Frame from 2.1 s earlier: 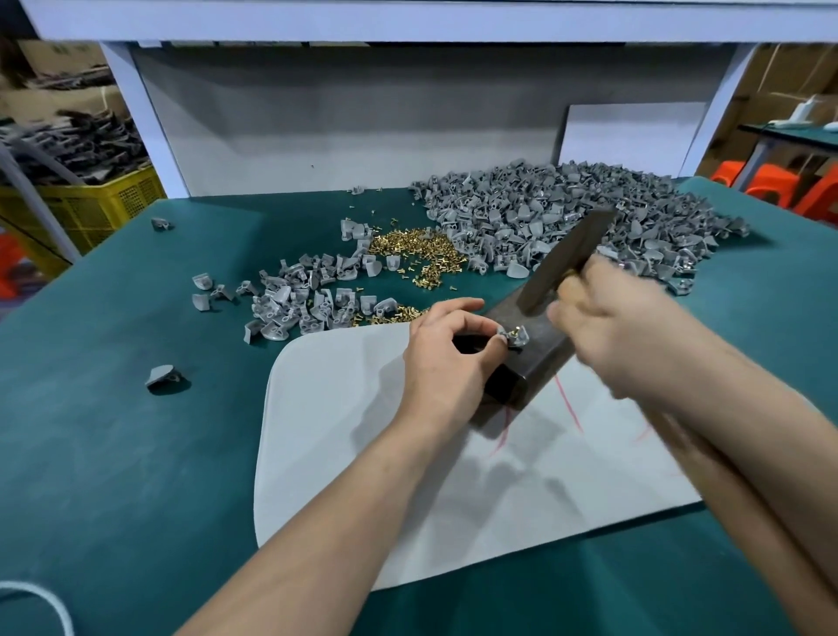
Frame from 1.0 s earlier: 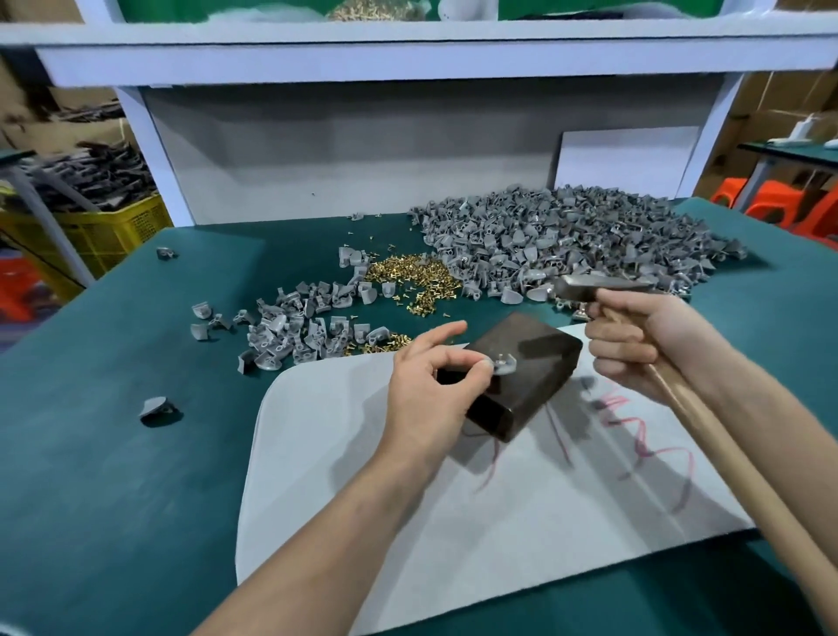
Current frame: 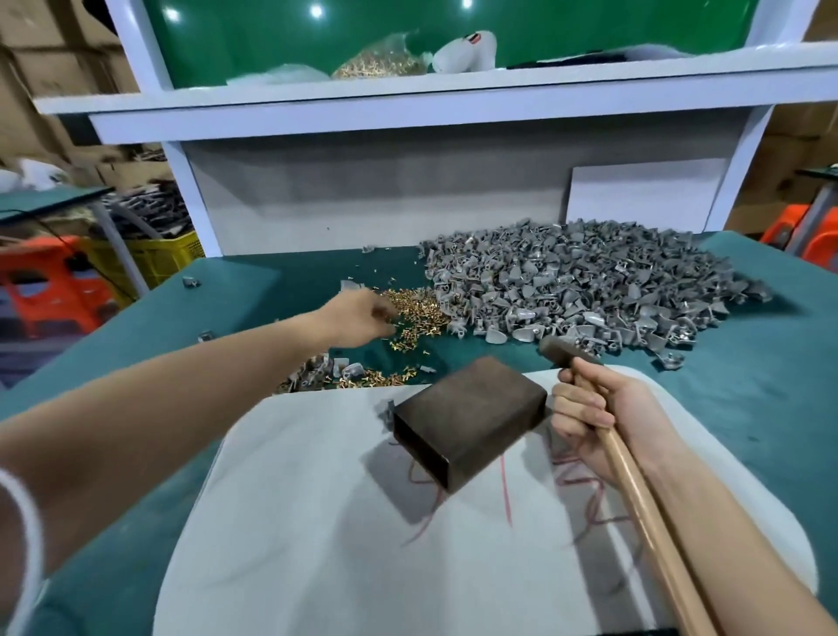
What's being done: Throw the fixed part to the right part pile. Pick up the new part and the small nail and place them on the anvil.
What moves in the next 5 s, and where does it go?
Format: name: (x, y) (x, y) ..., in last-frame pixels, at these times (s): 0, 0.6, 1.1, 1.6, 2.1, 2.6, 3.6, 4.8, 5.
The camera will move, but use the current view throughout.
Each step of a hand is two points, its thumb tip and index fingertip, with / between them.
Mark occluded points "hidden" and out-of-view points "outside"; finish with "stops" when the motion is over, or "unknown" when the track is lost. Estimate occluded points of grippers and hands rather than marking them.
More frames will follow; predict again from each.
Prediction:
wooden-handled hammer: (626, 475) (623, 473) (603, 481) (587, 551) stops
small gray plastic part: hidden hidden hidden (455, 378) (459, 392) (440, 394) (463, 381) (465, 386) (469, 387)
left hand: (392, 331)/(394, 320) (360, 349)/(373, 356) (424, 349)/(427, 350) (477, 382)/(481, 383) (461, 393)/(469, 388) (457, 397)/(458, 384) (470, 401)/(463, 357) (475, 406)/(466, 367) (476, 409)/(469, 371)
right hand: (567, 359)/(571, 376) (560, 359)/(568, 378) (558, 373)/(562, 390) (525, 366)/(518, 357) (466, 400)/(462, 380) (463, 393)/(458, 386) (469, 385)/(468, 380) (472, 389)/(474, 391) (474, 390)/(475, 393)

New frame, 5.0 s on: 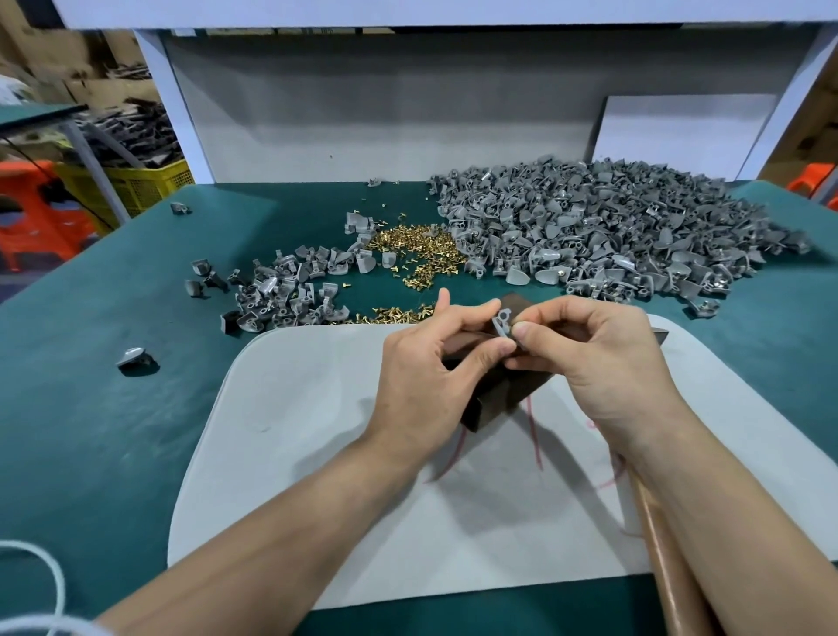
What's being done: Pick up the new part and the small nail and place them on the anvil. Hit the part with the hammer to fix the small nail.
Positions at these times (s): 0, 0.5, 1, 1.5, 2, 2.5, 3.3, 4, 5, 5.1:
wooden-handled hammer: (644, 498) (644, 498) (644, 498) (644, 498) (644, 498) (699, 468) (654, 433) (647, 441) (512, 460) (541, 447)
small gray plastic part: (503, 323) (505, 324) (504, 325) (501, 319) (504, 319) (490, 339) stops
small brass nail: hidden hidden hidden (516, 324) (515, 324) (487, 331) (489, 334) stops
left hand: (510, 346)/(502, 305) (512, 347)/(506, 302) (509, 347)/(503, 309) (512, 339)/(504, 300) (510, 339)/(507, 310) (482, 334)/(476, 340) stops
right hand: (507, 326)/(512, 328) (510, 329)/(515, 332) (509, 332)/(510, 334) (518, 317)/(511, 327) (513, 320)/(514, 322) (603, 363)/(625, 378) (515, 265)/(539, 317) (509, 264)/(533, 314) (385, 272)/(403, 321) (417, 257)/(431, 309)

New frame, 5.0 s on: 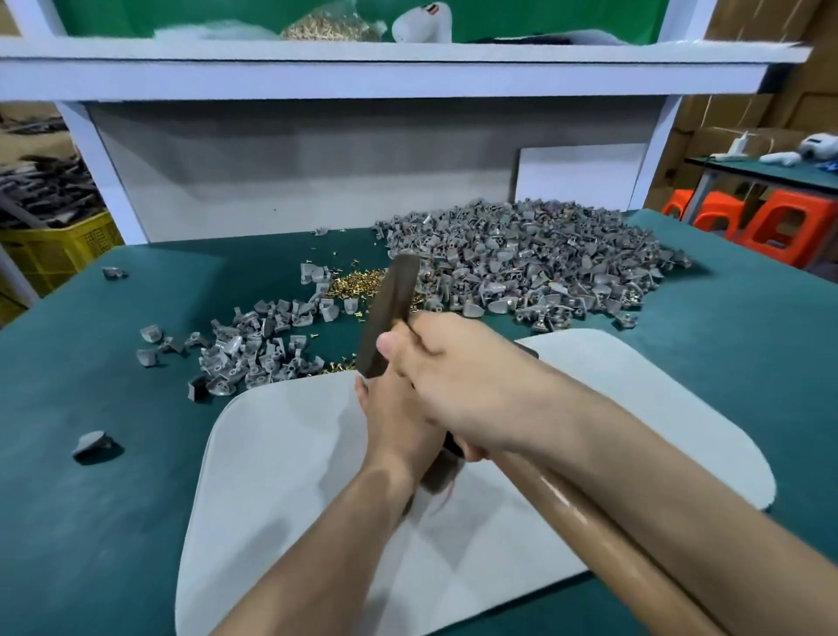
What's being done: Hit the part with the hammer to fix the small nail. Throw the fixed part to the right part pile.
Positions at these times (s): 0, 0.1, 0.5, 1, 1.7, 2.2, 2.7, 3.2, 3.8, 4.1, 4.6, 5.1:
wooden-handled hammer: (524, 472) (543, 458) (634, 430) (607, 428) (610, 433) (609, 428) (599, 424) (657, 445) (599, 455) (596, 454) (588, 452) (590, 448)
small gray plastic part: (471, 371) (471, 371) (472, 371) (472, 369) (471, 371) (472, 369) (472, 372) (474, 369) (472, 365) (503, 320) hidden hidden
right hand: (377, 323)/(399, 365) (402, 308)/(419, 352) (531, 309)/(536, 345) (489, 316)/(502, 353) (484, 322)/(506, 353) (479, 316)/(510, 348) (471, 319)/(499, 351) (573, 329)/(565, 354) (558, 344)/(582, 371) (552, 347)/(574, 368) stops

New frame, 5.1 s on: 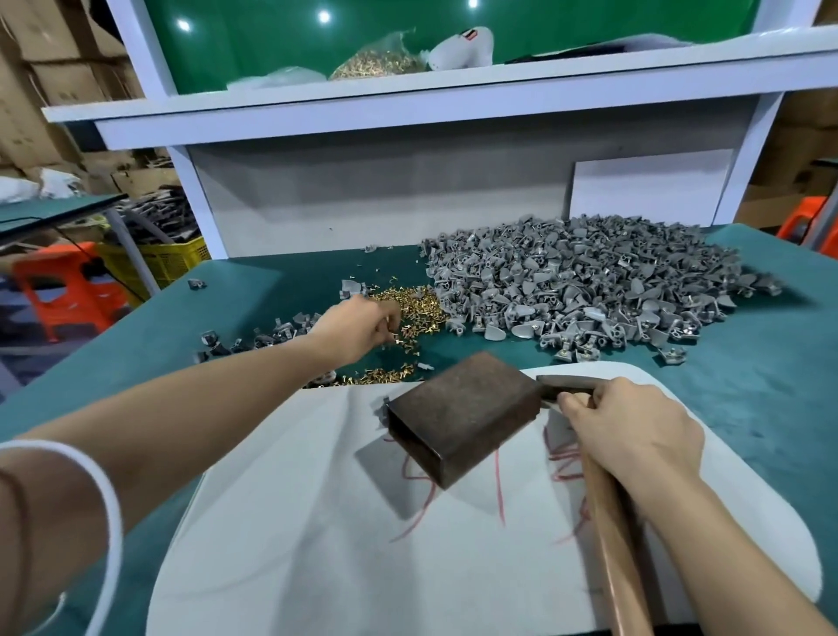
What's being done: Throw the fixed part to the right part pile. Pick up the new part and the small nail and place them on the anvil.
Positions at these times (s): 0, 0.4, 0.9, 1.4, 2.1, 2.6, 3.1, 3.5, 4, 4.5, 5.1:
wooden-handled hammer: (602, 498) (603, 497) (599, 485) (597, 484) (554, 552) stops
small gray plastic part: hidden hidden hidden hidden (474, 372) (469, 386) (444, 399) stops
left hand: (385, 331)/(392, 329) (343, 310)/(362, 310) (353, 324)/(366, 332) (362, 319)/(367, 315) (467, 369)/(468, 359) (435, 388)/(439, 366) (440, 393)/(437, 388) (446, 391)/(439, 383) (448, 405)/(446, 358) (444, 409)/(446, 373) (445, 404)/(452, 380)
right hand: (573, 382)/(595, 409) (569, 380)/(593, 409) (565, 381)/(595, 409) (564, 380)/(595, 410) (459, 397)/(462, 362) (474, 391)/(471, 378) (451, 388)/(438, 368) (457, 394)/(447, 391) (463, 400)/(459, 403) (448, 398)/(440, 395) (444, 396)/(442, 393)

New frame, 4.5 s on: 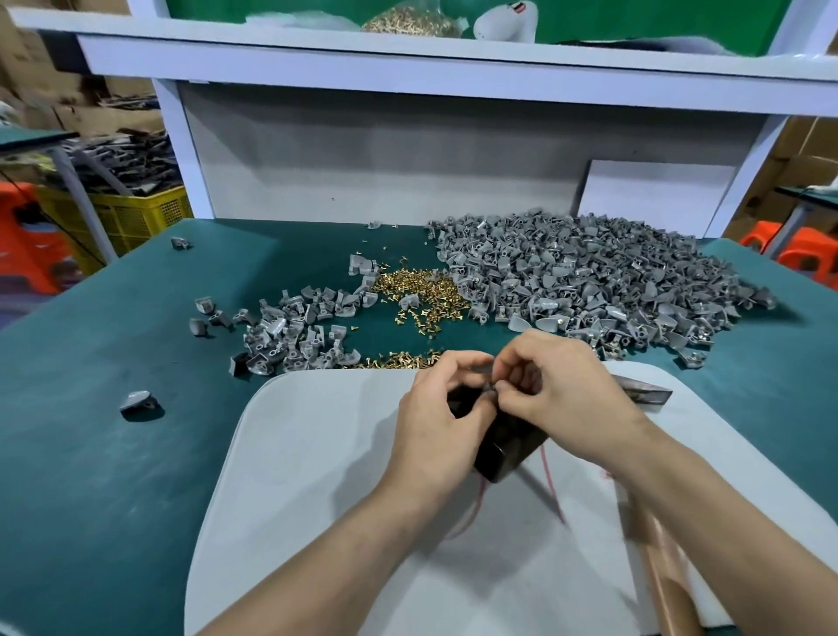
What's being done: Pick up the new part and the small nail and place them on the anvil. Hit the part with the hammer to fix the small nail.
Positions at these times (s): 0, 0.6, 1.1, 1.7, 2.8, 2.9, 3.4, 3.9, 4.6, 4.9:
wooden-handled hammer: (644, 518) (644, 518) (644, 518) (644, 518) (644, 518) (657, 518) (784, 538) (709, 531) (700, 517) (694, 516)
small gray plastic part: (490, 389) (496, 392) (493, 390) (504, 393) (509, 395) stops
left hand: (492, 400)/(500, 364) (499, 396)/(507, 371) (489, 391)/(504, 373) (494, 394)/(502, 389) (497, 394)/(501, 398) stops
right hand: (495, 389)/(493, 386) (495, 387)/(495, 384) (496, 378)/(493, 386) (511, 376)/(496, 381) (641, 331)/(646, 326) (610, 404)/(643, 418) (643, 371)/(666, 389) (550, 328)/(554, 386) (544, 303)/(555, 369) (547, 306)/(557, 371)

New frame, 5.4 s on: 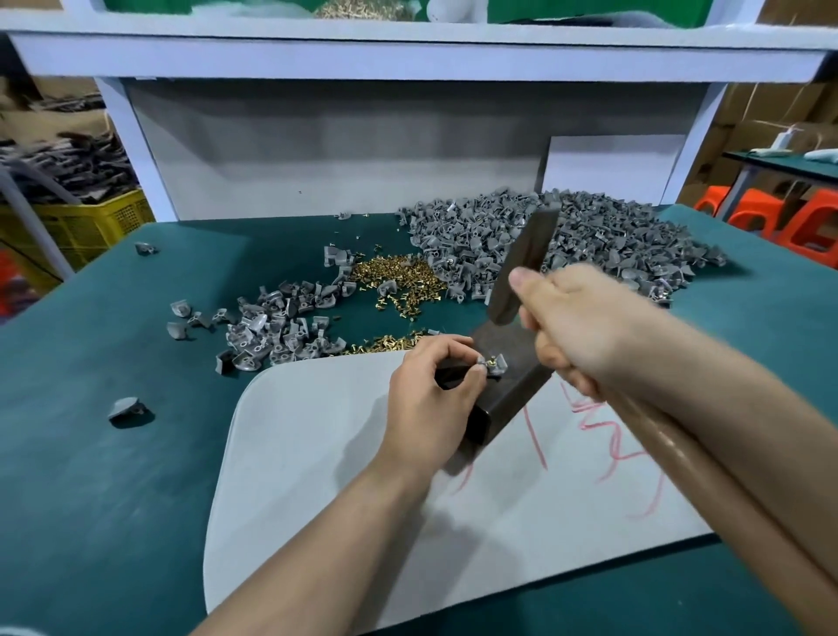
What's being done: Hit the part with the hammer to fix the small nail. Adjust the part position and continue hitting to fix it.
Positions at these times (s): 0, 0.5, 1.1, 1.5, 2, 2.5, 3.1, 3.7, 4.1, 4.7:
wooden-handled hammer: (644, 422) (631, 437) (633, 426) (670, 423) (642, 457) (641, 446) (631, 440) (686, 414) (628, 470) (628, 470)
small gray plastic part: (495, 366) (495, 368) (494, 366) (492, 360) (486, 362) (489, 361) (487, 359) (488, 362) (487, 363) (481, 355)
right hand: (508, 270)/(527, 333) (498, 301)/(514, 359) (499, 288)/(521, 342) (543, 274)/(549, 326) (517, 317)/(523, 366) (513, 302)/(522, 353) (504, 302)/(516, 358) (582, 287)/(593, 329) (535, 334)/(533, 319) (481, 355)/(477, 354)

